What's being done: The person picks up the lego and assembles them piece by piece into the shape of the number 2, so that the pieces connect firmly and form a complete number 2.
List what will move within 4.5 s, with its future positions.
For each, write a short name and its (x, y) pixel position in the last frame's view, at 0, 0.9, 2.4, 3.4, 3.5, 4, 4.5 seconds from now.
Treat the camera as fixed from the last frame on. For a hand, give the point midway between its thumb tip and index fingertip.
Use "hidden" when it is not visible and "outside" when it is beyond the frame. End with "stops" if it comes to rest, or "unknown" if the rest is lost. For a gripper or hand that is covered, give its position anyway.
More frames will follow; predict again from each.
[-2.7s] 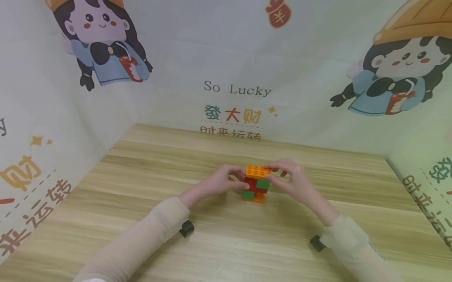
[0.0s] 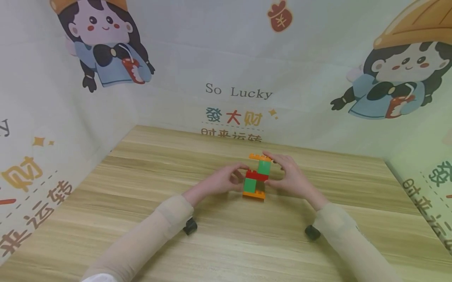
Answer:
orange, green and red lego number 2: (257, 177) (255, 178) (253, 187) (253, 187) stops
left hand: (240, 176) (240, 180) (238, 186) (238, 188) stops
right hand: (256, 165) (254, 168) (253, 175) (253, 177) stops

